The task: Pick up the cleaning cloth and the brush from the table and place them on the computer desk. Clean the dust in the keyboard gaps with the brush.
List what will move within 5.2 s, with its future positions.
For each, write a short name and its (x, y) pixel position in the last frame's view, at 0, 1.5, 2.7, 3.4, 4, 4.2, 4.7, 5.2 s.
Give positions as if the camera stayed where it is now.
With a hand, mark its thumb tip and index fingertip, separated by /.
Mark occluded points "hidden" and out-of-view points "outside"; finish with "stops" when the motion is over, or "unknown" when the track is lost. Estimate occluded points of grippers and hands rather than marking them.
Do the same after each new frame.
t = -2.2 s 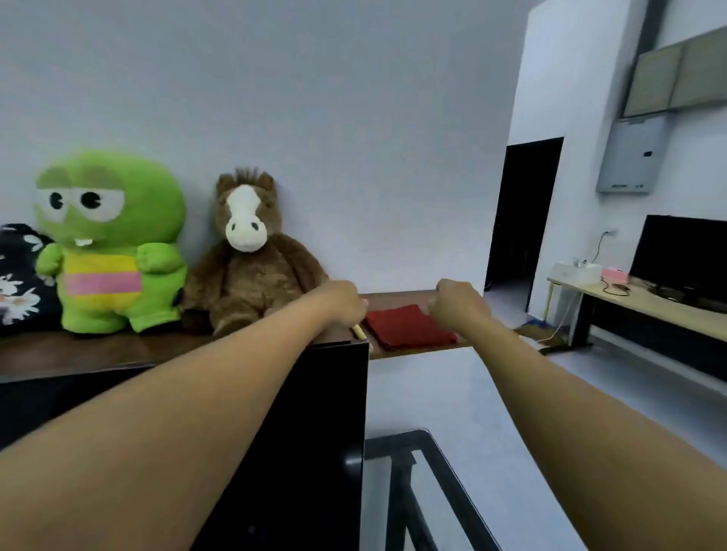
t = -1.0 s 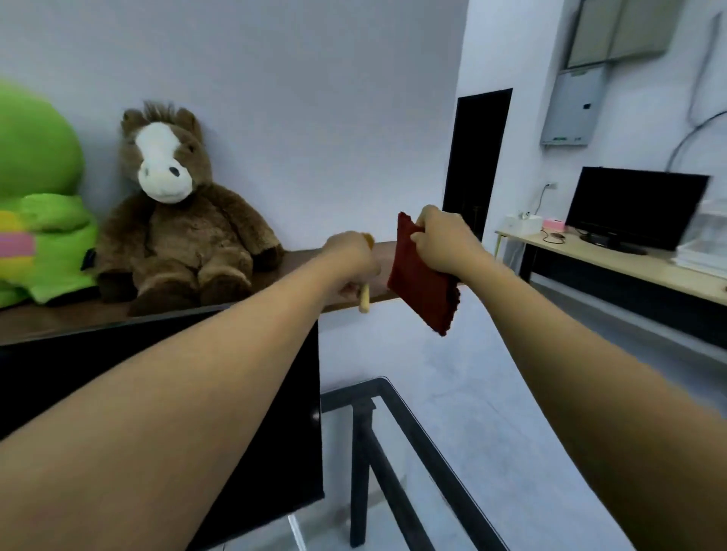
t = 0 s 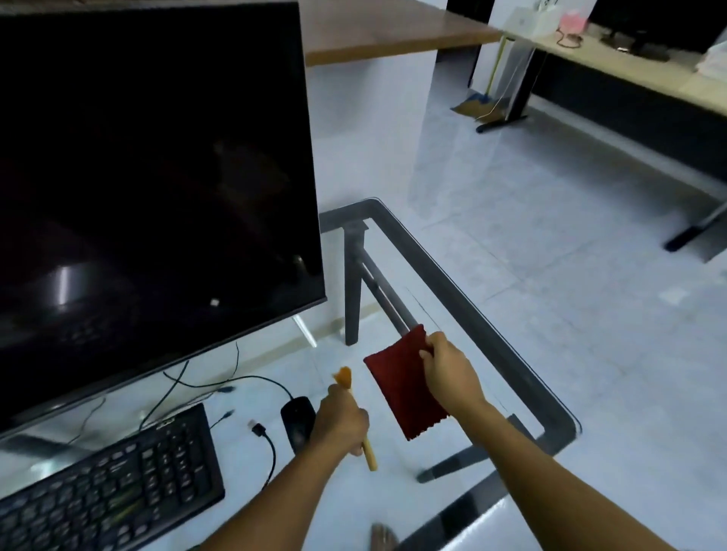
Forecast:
red cleaning cloth: (407, 382) (420, 369) stops
small wooden-handled brush: (357, 418) (317, 385) outside outside outside outside outside outside
left hand: (357, 413)/(347, 405) (186, 452)/(185, 427) outside outside outside outside outside outside
right hand: (424, 347)/(426, 346) (329, 400)/(338, 407) outside outside outside outside outside outside

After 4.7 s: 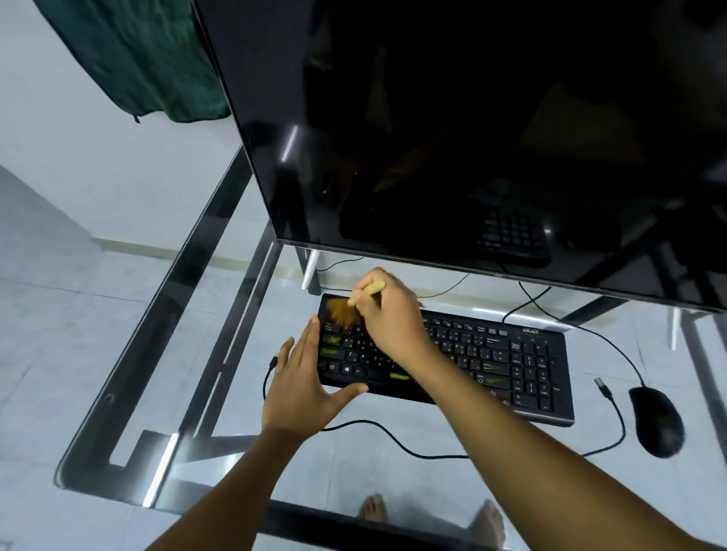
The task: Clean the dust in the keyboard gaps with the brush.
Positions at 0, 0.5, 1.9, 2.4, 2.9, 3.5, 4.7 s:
small wooden-handled brush: (357, 299) (377, 302) (368, 300) (408, 329) (439, 325) (453, 338) (497, 373)
left hand: (369, 386)/(315, 318) (368, 385)/(314, 317) (368, 386)/(316, 318) (369, 385)/(316, 317) (370, 386)/(319, 316) (376, 374)/(333, 310) (463, 405)/(427, 314)
right hand: (357, 289)/(354, 296) (377, 300)/(375, 300) (376, 293)/(375, 298) (414, 323)/(408, 329) (442, 323)/(444, 321) (458, 326)/(460, 328) (494, 349)/(497, 356)

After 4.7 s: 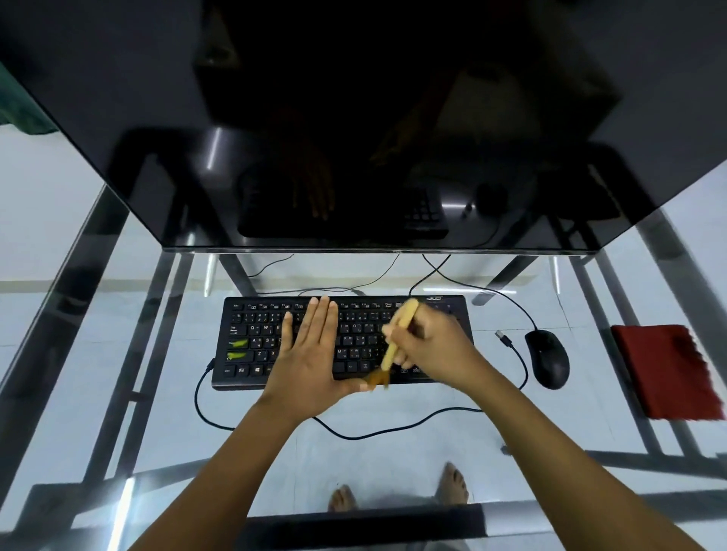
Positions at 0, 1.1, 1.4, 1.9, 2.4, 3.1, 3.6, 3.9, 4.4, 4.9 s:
small wooden-handled brush: (393, 343) (488, 297) (479, 320) (486, 342) (470, 309) (408, 300) (397, 307) (372, 321) (351, 298) (318, 307)
left hand: (373, 380)/(330, 300) (417, 378)/(377, 299) (412, 377)/(378, 299) (413, 378)/(378, 303) (413, 377)/(377, 301) (376, 375)/(339, 297) (364, 381)/(320, 303) (360, 380)/(317, 301) (297, 356)/(237, 306) (270, 384)/(215, 324)
right hand: (388, 321)/(392, 327) (487, 299)/(478, 300) (487, 316)/(482, 319) (498, 327)/(496, 333) (481, 301)/(476, 306) (415, 299)/(411, 301) (399, 305)/(396, 308) (378, 312)/(373, 316) (355, 301)/(350, 302) (319, 312)/(310, 311)

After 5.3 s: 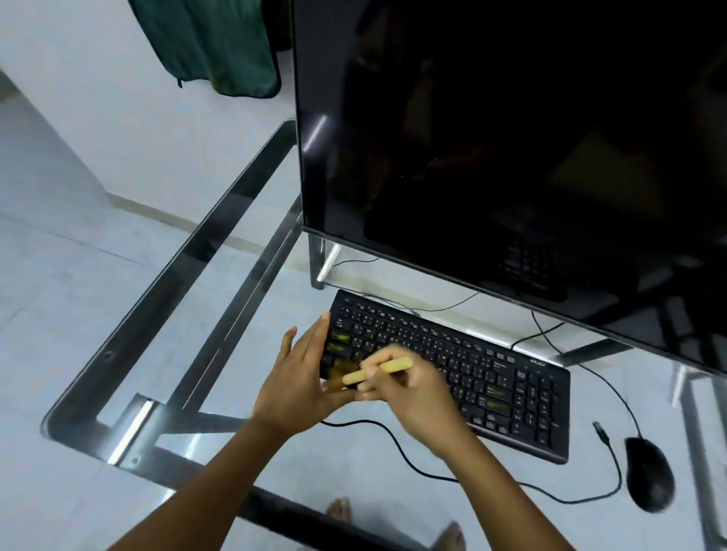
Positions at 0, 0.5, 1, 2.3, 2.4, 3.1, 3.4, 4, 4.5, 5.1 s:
small wooden-handled brush: (369, 371) (401, 362) (385, 307) (399, 331) (423, 327) (412, 346) (384, 353) (418, 349) (476, 324) (517, 344)
left hand: (365, 392)/(328, 313) (367, 390)/(327, 311) (368, 387)/(329, 312) (366, 385)/(327, 311) (367, 386)/(328, 311) (366, 388)/(328, 312) (365, 387)/(327, 312) (365, 387)/(330, 312) (365, 388)/(332, 313) (442, 407)/(415, 317)
right hand: (372, 366)/(365, 369) (410, 350)/(403, 354) (395, 300)/(387, 301) (412, 324)/(404, 324) (426, 324)/(420, 322) (421, 342)/(413, 339) (389, 343)/(383, 347) (427, 341)/(421, 344) (477, 323)/(477, 321) (518, 344)/(513, 342)

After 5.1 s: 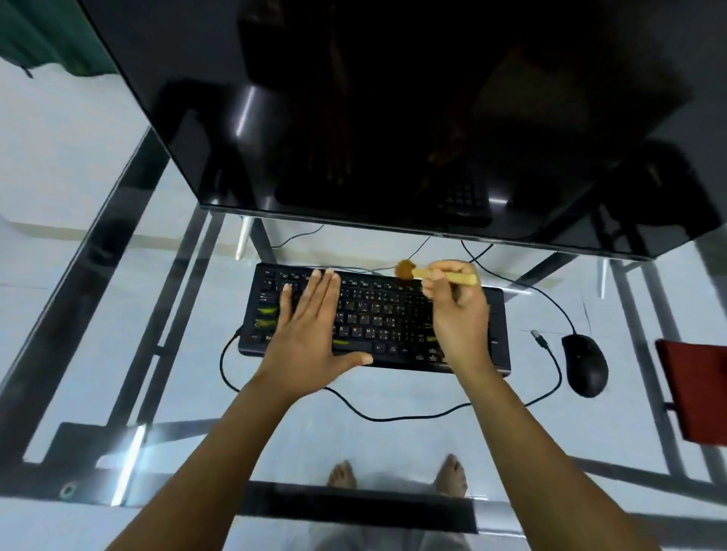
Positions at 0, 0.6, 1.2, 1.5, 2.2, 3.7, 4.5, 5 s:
small wooden-handled brush: (435, 274) (448, 299) (442, 321) (459, 294) (525, 305) (520, 301) (450, 297) (409, 305)
left hand: (375, 352)/(334, 272) (383, 360)/(340, 275) (385, 361)/(345, 275) (422, 366)/(388, 276) (450, 367)/(423, 284) (438, 365)/(398, 290) (409, 364)/(381, 287) (390, 360)/(360, 287)
right hand: (436, 273)/(431, 272) (448, 298)/(440, 295) (445, 312)/(439, 315) (465, 289)/(458, 290) (525, 305)/(517, 304) (524, 296)/(518, 297) (454, 294)/(445, 293) (413, 294)/(403, 297)

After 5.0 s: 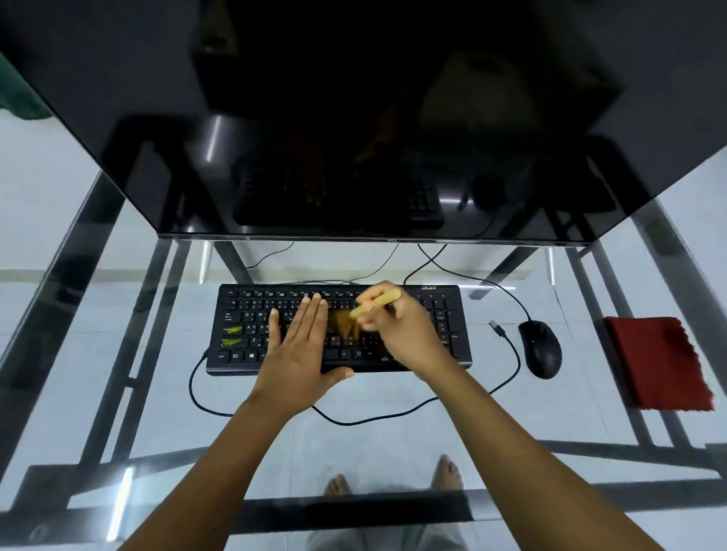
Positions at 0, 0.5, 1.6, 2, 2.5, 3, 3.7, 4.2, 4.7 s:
small wooden-handled brush: (365, 309) (350, 300) (276, 334) (281, 319) (272, 293) (232, 290) (291, 286) (308, 304) (343, 287)
left hand: (355, 364)/(321, 297) (349, 363)/(317, 297) (276, 374)/(216, 308) (276, 371)/(209, 307) (274, 367)/(207, 306) (275, 367)/(205, 307) (275, 368)/(209, 307) (268, 359)/(221, 296) (308, 349)/(256, 287)
right hand: (367, 298)/(359, 302) (353, 291)/(345, 297) (280, 322)/(275, 325) (286, 315)/(277, 314) (275, 284)/(268, 290) (236, 280)/(228, 287) (289, 282)/(287, 285) (310, 290)/(303, 297) (347, 279)/(342, 283)

